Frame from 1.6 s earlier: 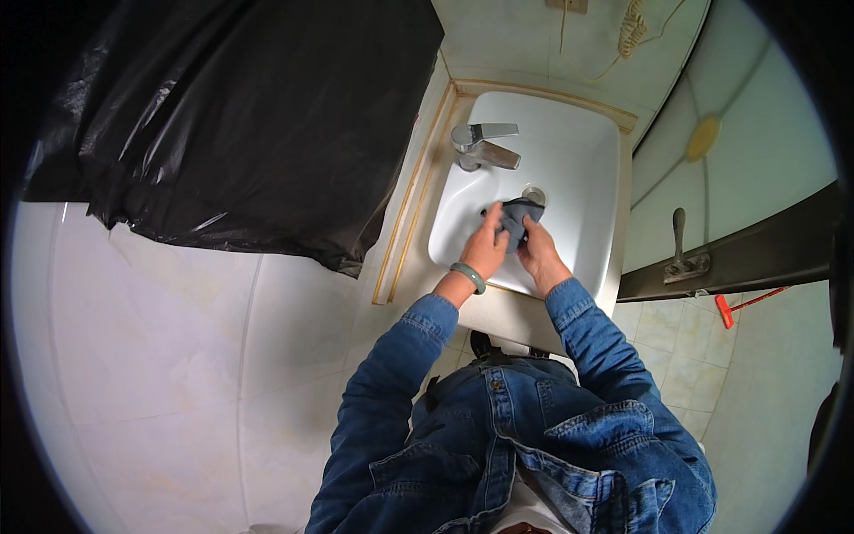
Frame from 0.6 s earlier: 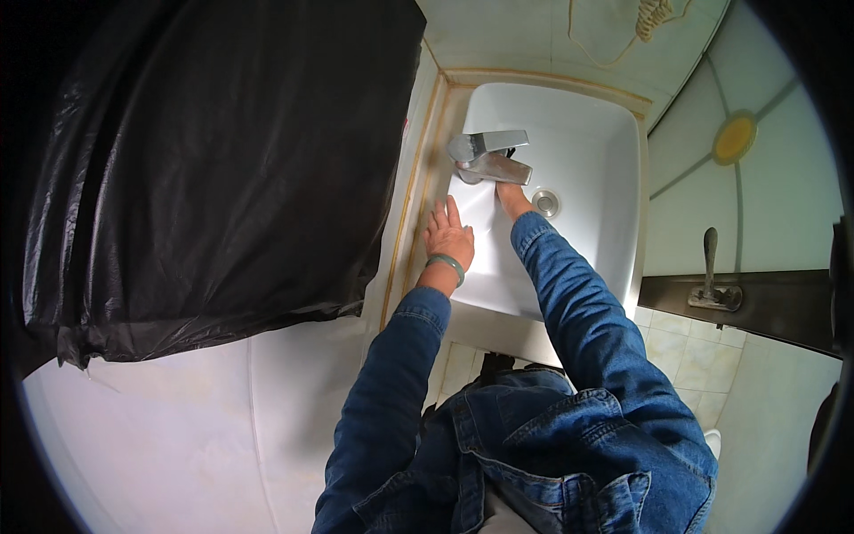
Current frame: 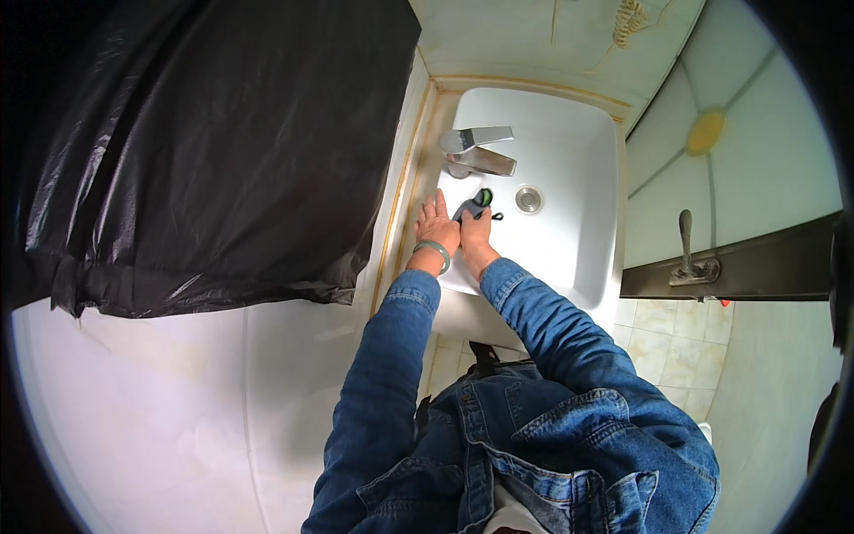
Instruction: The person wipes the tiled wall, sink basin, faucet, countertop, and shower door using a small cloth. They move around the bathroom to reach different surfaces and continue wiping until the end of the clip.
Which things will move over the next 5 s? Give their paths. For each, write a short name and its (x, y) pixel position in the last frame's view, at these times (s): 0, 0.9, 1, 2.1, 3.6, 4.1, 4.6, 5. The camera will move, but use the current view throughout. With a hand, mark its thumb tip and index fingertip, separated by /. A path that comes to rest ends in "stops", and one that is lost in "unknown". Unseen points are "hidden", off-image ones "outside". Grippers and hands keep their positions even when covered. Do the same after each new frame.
small gray cloth with black trim: (474, 206) (534, 164) (537, 160) (512, 200) (580, 246) (607, 196) (606, 148) (605, 201)
left hand: (454, 224)/(435, 191) (466, 240)/(446, 205) (466, 240)/(446, 205) (472, 246)/(454, 223) (501, 252)/(488, 233) (525, 265)/(517, 263) stops
right hand: (463, 210)/(472, 204) (508, 182)/(510, 162) (512, 176)/(514, 157) (515, 221)/(512, 206) (581, 243)/(578, 231) (604, 209)/(606, 198) (603, 155)/(602, 148) (603, 212)/(602, 204)

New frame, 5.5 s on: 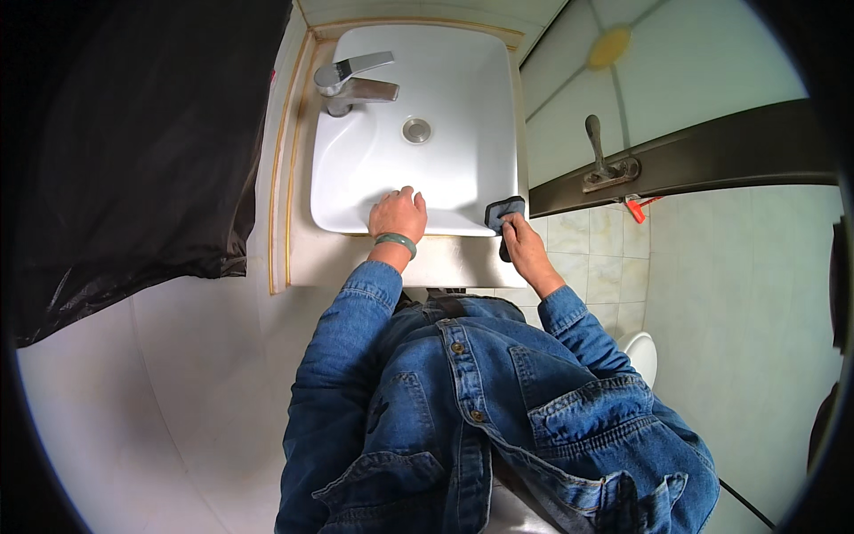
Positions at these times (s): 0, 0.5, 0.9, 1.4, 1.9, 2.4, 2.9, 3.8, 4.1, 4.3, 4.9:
small gray cloth with black trim: (504, 216) (519, 201) (507, 157) (486, 253) (482, 252) (368, 252) (326, 248) (305, 159) (280, 110) (279, 97) (273, 124)
left hand: (418, 198)/(410, 197) (426, 200)/(417, 199) (456, 215)/(447, 220) (454, 216)/(446, 220) (446, 234)/(446, 215) (404, 249)/(407, 224) (338, 267)/(315, 250) (300, 174)/(302, 158) (298, 121)/(296, 112) (284, 120)/(282, 102) (292, 151)/(286, 127)
right hand: (506, 226)/(504, 222) (509, 219)/(513, 200) (494, 176)/(497, 160) (485, 271)/(488, 253) (475, 272)/(482, 256) (376, 275)/(371, 255) (334, 255)/(322, 244) (317, 231)/(309, 208) (316, 233)/(309, 207) (316, 234)/(309, 211) (320, 226)/(312, 212)

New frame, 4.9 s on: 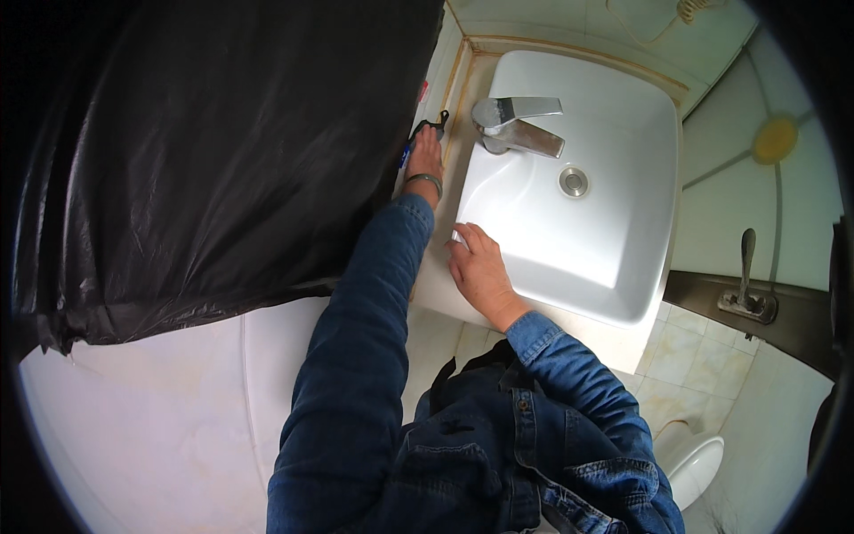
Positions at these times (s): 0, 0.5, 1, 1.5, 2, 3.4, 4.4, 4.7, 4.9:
small gray cloth with black trim: (423, 133) (420, 170) (412, 244) (426, 227) (449, 87) (453, 165) (473, 209) (464, 236) (469, 247)
left hand: (441, 166)/(436, 139) (435, 203)/(429, 175) (423, 265)/(419, 253) (440, 246)/(440, 239) (464, 108)/(462, 90) (459, 182)/(464, 176) (473, 238)/(483, 218) (472, 266)/(477, 248) (478, 273)/(482, 257)
right hand: (456, 262)/(451, 246) (455, 255)/(453, 240) (457, 252)/(454, 236) (455, 259)/(452, 241) (456, 267)/(454, 255) (459, 261)/(455, 251) (503, 246)/(501, 238) (478, 267)/(471, 244) (486, 272)/(479, 250)

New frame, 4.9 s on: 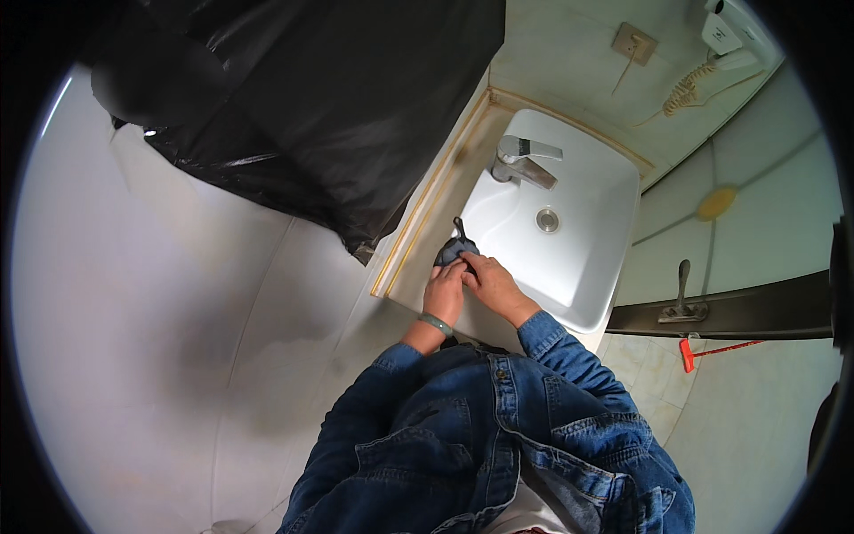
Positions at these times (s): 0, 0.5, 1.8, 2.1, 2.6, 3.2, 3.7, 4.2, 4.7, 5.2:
small gray cloth with black trim: (456, 252) (530, 227) (498, 152) (500, 152) (552, 191) (553, 145) (515, 130) (527, 133) (594, 163) (619, 195)
left hand: (459, 276)/(465, 263) (517, 239)/(512, 212) (492, 172)/(482, 156) (499, 179)/(487, 162) (502, 183)/(486, 169) (482, 137)/(497, 143) (487, 135)/(502, 144) (501, 132)/(513, 148) (488, 205)/(485, 195) (603, 304)/(608, 272)
right hand: (467, 276)/(464, 257) (543, 241)/(542, 225) (499, 161)/(505, 131) (506, 154)/(505, 135) (553, 206)/(548, 190) (563, 152)/(560, 137) (505, 151)/(497, 138) (540, 136)/(535, 118) (602, 168)/(607, 156) (618, 203)/(628, 207)

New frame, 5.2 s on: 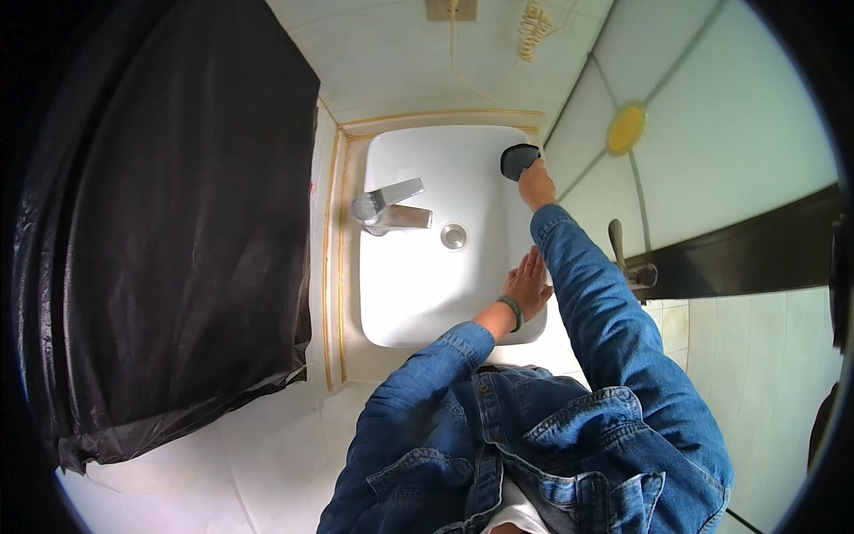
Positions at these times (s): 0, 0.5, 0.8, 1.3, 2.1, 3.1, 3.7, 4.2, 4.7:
small gray cloth with black trim: (519, 160) (527, 218) (532, 261) (540, 321) (467, 232) (436, 255) (490, 283) (538, 294) (701, 227)
left hand: (548, 289)/(539, 253) (544, 308)/(534, 268) (541, 335)/(537, 301) (511, 342)/(515, 323) (489, 312)/(488, 299) (486, 313)/(486, 305) (480, 285)/(465, 266) (538, 308)/(533, 274) (691, 260)/(693, 217)
right hand: (522, 170)/(534, 166) (532, 228)/(543, 227) (537, 271)/(548, 266) (548, 327)/(556, 323) (476, 250)/(482, 231) (459, 272)/(450, 261) (485, 297)/(486, 295) (625, 330)/(643, 311) (739, 285)/(728, 232)

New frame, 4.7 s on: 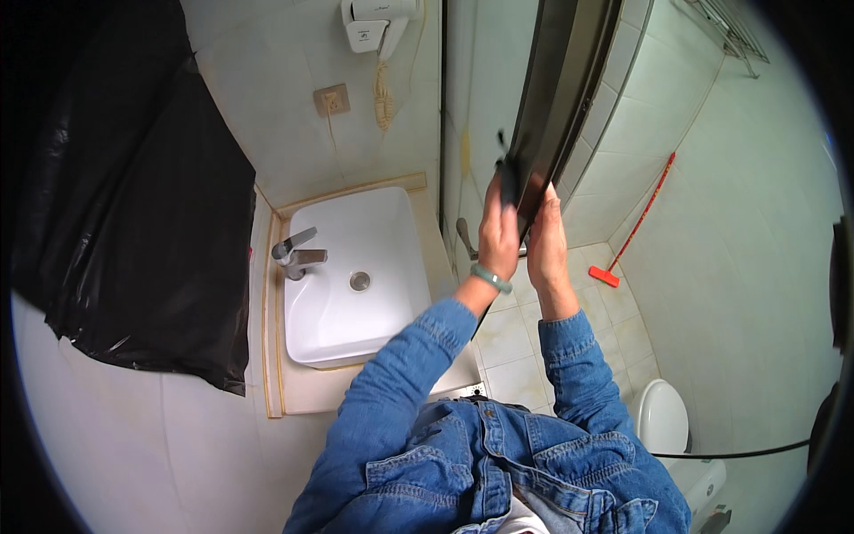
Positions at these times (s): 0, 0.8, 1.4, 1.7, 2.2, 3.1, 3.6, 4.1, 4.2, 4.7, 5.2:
small gray cloth with black trim: (508, 180) (535, 233) (500, 226) (493, 241) (505, 255) (509, 265) (528, 301) (486, 338) (484, 339) (478, 343) (452, 335)
left hand: (510, 208)/(500, 177) (527, 260)/(529, 235) (499, 239)/(494, 224) (497, 247)/(494, 237) (497, 236)/(495, 234) (504, 264)/(489, 248) (522, 294)/(521, 288) (478, 331)/(490, 331) (473, 334)/(487, 335) (454, 357)/(456, 359) (422, 399)/(424, 398)
right hand: (554, 198)/(535, 171) (588, 199)/(567, 183) (579, 210)/(560, 204) (575, 211)/(560, 203) (569, 214)/(557, 203) (556, 226)/(551, 215) (584, 229)/(575, 219) (495, 348)/(490, 333) (491, 348)/(486, 335) (484, 343)/(481, 337) (446, 364)/(451, 339)

